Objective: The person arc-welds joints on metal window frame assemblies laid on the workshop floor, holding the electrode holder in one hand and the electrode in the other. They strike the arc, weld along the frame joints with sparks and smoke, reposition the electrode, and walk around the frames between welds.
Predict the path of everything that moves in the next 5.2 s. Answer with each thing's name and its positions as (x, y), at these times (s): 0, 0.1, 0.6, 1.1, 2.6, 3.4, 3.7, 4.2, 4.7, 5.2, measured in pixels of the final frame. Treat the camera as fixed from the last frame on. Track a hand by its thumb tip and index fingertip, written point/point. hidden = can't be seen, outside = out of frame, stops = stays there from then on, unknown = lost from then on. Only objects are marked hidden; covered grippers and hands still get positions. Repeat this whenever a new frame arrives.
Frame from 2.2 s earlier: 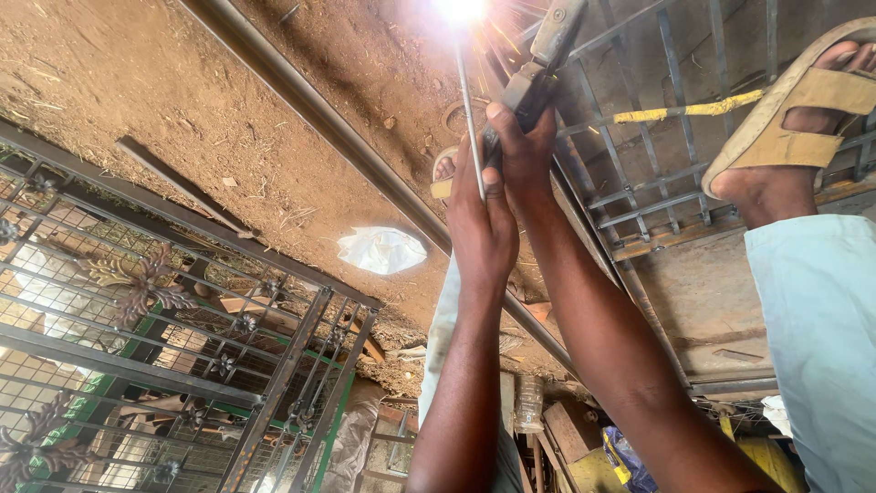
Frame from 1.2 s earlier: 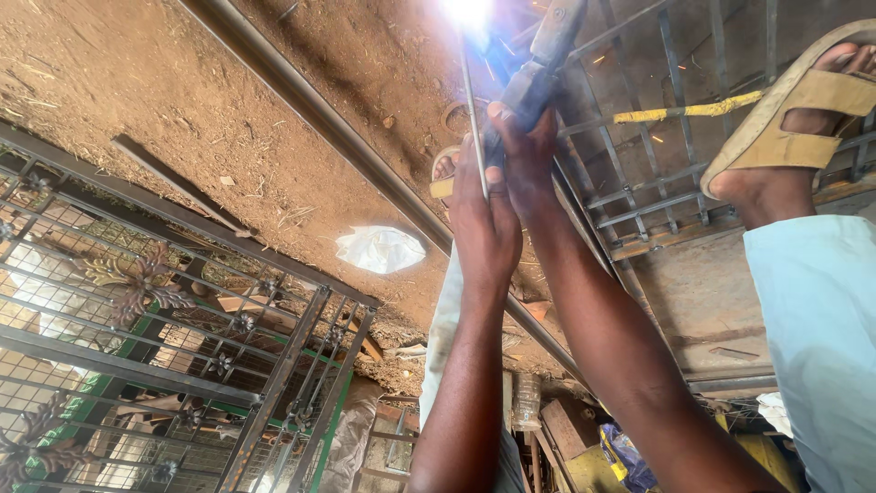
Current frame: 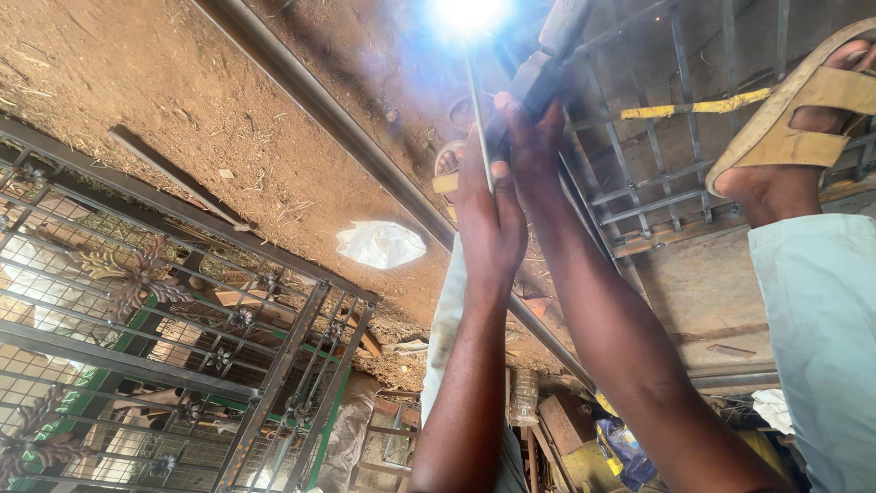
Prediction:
black welding electrode holder with cable: (534, 79) (531, 80) (510, 86) (486, 94) (444, 156) (443, 133) (444, 132) (449, 132) stops
thin grey welding rod: (479, 120) (474, 121) (448, 129) (429, 155) (335, 160) (351, 129) (353, 127) (357, 129) stops
left hand: (497, 159)/(489, 120) (491, 160)/(483, 122) (466, 164)/(457, 124) (441, 167)/(428, 130) (379, 209)/(376, 184) (395, 190)/(391, 165) (396, 191)/(393, 166) (398, 192)/(396, 166) stops
right hand: (505, 102)/(527, 85) (501, 100)/(524, 84) (480, 110)/(507, 87) (458, 119)/(485, 90) (413, 176)/(435, 155) (416, 154)/(435, 134) (419, 154)/(439, 136) (421, 156)/(442, 131) (422, 158)/(447, 127) (423, 159)/(440, 138)

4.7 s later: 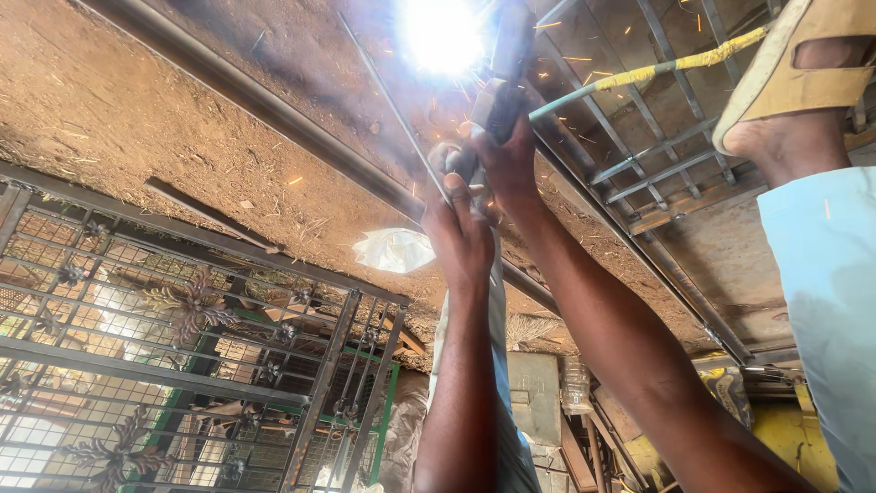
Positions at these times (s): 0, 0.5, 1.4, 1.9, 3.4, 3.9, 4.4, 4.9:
black welding electrode holder with cable: (500, 99) (498, 101) (500, 103) (503, 99) (504, 102) (652, 124) (659, 288) (776, 465)
thin grey welding rod: (394, 108) (398, 108) (401, 121) (404, 120) (396, 109) (435, 137) (362, 257) (329, 392)
left hand: (451, 173)/(452, 150) (452, 175)/(447, 145) (454, 175)/(448, 147) (451, 175)/(445, 146) (448, 175)/(444, 146) (470, 191)/(485, 179) (376, 310)/(385, 300) (348, 416)/(356, 403)
right hand: (470, 131)/(494, 91) (471, 131)/(487, 105) (468, 129)/(483, 91) (471, 134)/(483, 98) (476, 133)/(495, 102) (605, 150)/(642, 106) (590, 308)/(623, 266) (684, 460)/(779, 408)

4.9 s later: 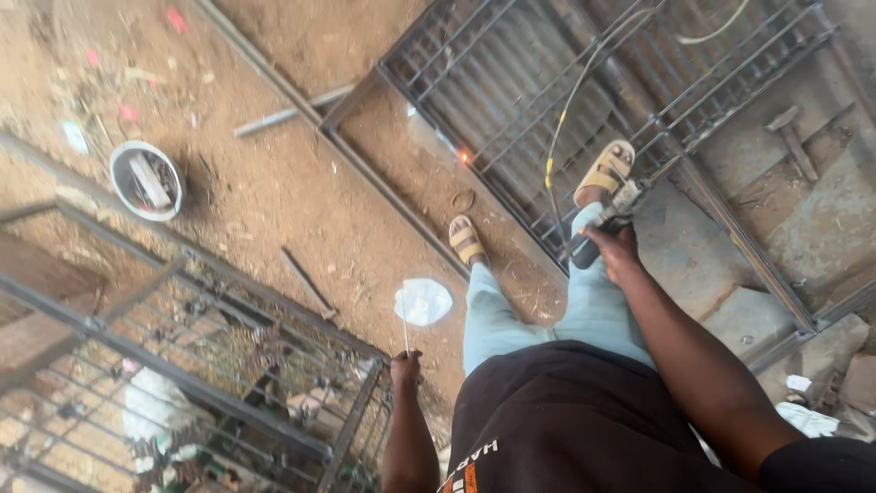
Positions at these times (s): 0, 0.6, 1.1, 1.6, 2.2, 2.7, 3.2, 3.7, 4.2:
black welding electrode holder with cable: (606, 223) (717, 287) (806, 311) outside outside outside outside outside outside
thin grey welding rod: (405, 325) (402, 250) (447, 257) (496, 265) (615, 242) (692, 193) (765, 146) (826, 219) outside
left hand: (418, 338)/(419, 344) (411, 271)/(418, 277) (412, 270)/(416, 274) (513, 280)/(517, 285) (633, 260)/(618, 269) (752, 159)/(740, 160) (781, 167)/(769, 174) (835, 252)/(820, 264) outside
right hand: (580, 229)/(599, 207) (700, 268)/(723, 268) (848, 365)/(869, 378) (858, 314)/outside (861, 283)/outside outside outside outside outside

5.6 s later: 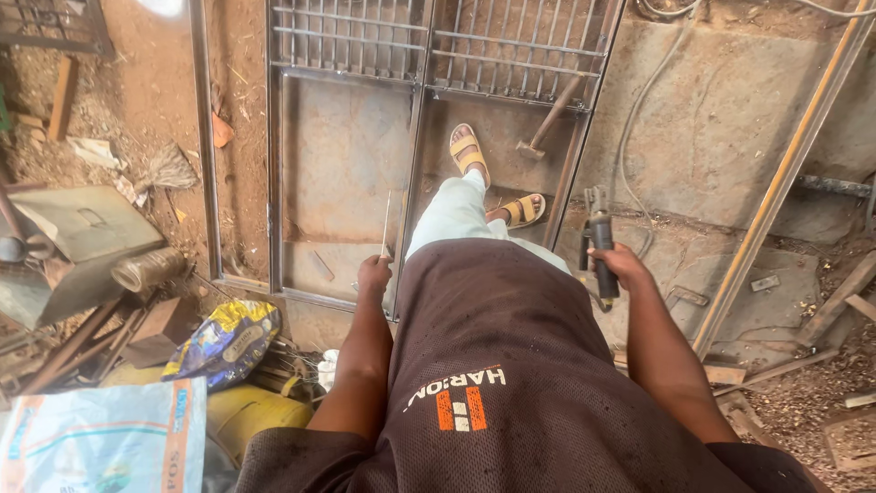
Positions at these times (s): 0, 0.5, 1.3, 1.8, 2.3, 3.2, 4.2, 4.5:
black welding electrode holder with cable: (600, 244) (600, 250) (604, 228) (605, 275) (598, 257) (584, 274) (616, 251) (613, 253)
thin grey welding rod: (386, 225) (392, 231) (405, 217) (392, 193) (409, 195) (401, 192) (398, 236) (400, 237)
left hand: (387, 255)/(392, 258) (395, 247)/(400, 260) (411, 236)/(415, 249) (393, 216)/(398, 229) (410, 218)/(410, 231) (398, 216)/(402, 227) (399, 266)/(407, 275) (402, 269)/(408, 278)
right hand: (585, 249)/(591, 247) (583, 238)/(584, 244) (581, 230)/(592, 235) (575, 254)/(576, 265) (574, 257)/(571, 267) (569, 276)/(572, 282) (601, 254)/(601, 258) (598, 257)/(603, 260)

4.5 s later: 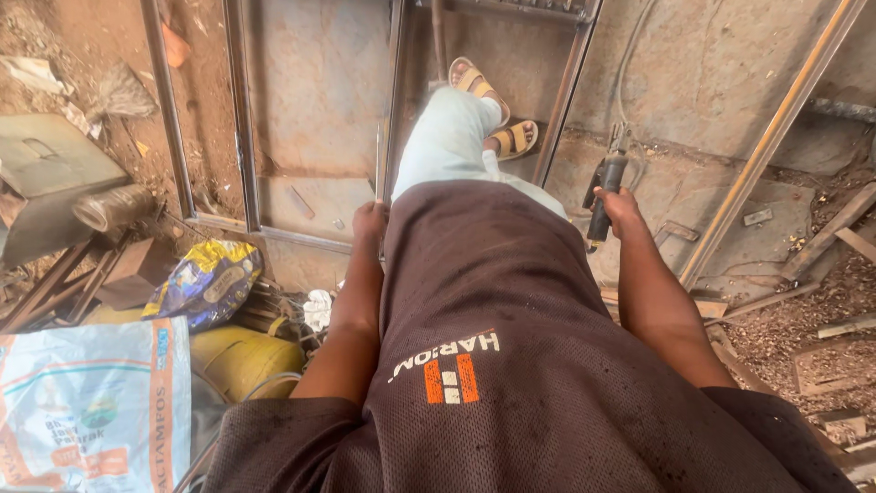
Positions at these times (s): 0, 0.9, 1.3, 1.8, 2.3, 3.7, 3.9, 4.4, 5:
black welding electrode holder with cable: (608, 181) (599, 196) (611, 176) (613, 62) outside outside outside outside outside
thin grey welding rod: (378, 164) (374, 163) (373, 143) (358, 92) hidden outside outside stops
left hand: (381, 199)/(388, 209) (375, 191)/(376, 198) (374, 180)/(383, 191) (369, 117)/(371, 124) (346, 24)/(372, 26) outside outside stops
right hand: (592, 185)/(596, 189) (581, 204)/(589, 207) (578, 197)/(607, 197) (588, 98)/(644, 71) outside outside outside outside outside

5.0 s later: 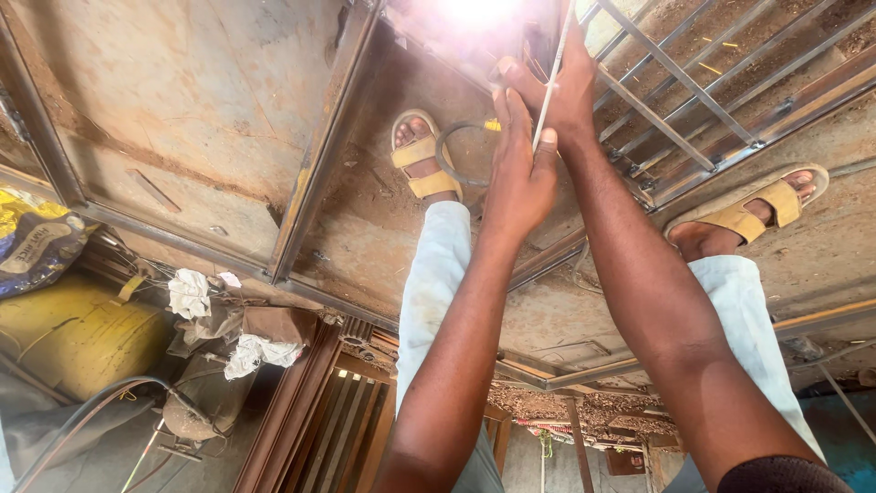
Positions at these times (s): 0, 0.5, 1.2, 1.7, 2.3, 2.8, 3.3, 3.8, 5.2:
black welding electrode holder with cable: (539, 48) (539, 46) (534, 46) (555, 23) (552, 14) (546, 27) (539, 32) (542, 22) (566, 87)
thin grey welding rod: (553, 75) (550, 78) (548, 71) (572, 50) (569, 41) (562, 54) (553, 65) (555, 56) (577, 123)
left hand: (549, 133)/(507, 90) (547, 132)/(508, 92) (544, 132)/(506, 90) (555, 127)/(519, 79) (559, 122)/(528, 73) (552, 134)/(523, 86) (546, 138)/(520, 91) (546, 136)/(515, 88) (563, 181)/(533, 139)
right hand: (510, 66)/(546, 7) (507, 65)/(553, 4) (505, 63)/(535, 10) (528, 18)/outside (528, 16)/outside (519, 38)/outside (523, 33)/outside (515, 34)/outside (535, 122)/(589, 65)

